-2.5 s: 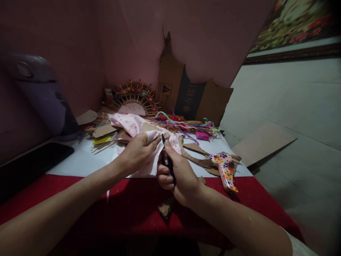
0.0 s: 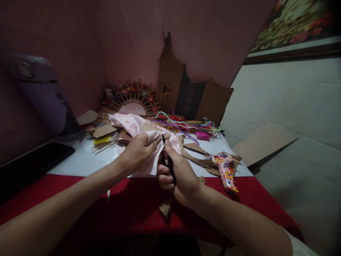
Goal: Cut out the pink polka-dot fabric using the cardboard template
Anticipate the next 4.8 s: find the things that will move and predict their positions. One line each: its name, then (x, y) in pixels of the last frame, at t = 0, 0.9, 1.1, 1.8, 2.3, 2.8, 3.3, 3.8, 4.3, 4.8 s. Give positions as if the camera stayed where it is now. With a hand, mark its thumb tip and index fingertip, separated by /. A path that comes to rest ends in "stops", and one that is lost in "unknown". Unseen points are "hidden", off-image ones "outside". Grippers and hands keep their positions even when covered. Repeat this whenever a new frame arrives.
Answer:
pink polka-dot fabric: (150, 136) (150, 135) (150, 136) (150, 136) (150, 137) (151, 136) (150, 136) (149, 137) (145, 129) (144, 125)
left hand: (164, 139)/(158, 149) (164, 139)/(157, 150) (163, 139)/(156, 150) (164, 139)/(159, 149) (164, 140)/(158, 150) (164, 139)/(160, 149) (164, 139)/(160, 149) (166, 138)/(162, 145) (163, 134)/(159, 138) (161, 135)/(155, 131)

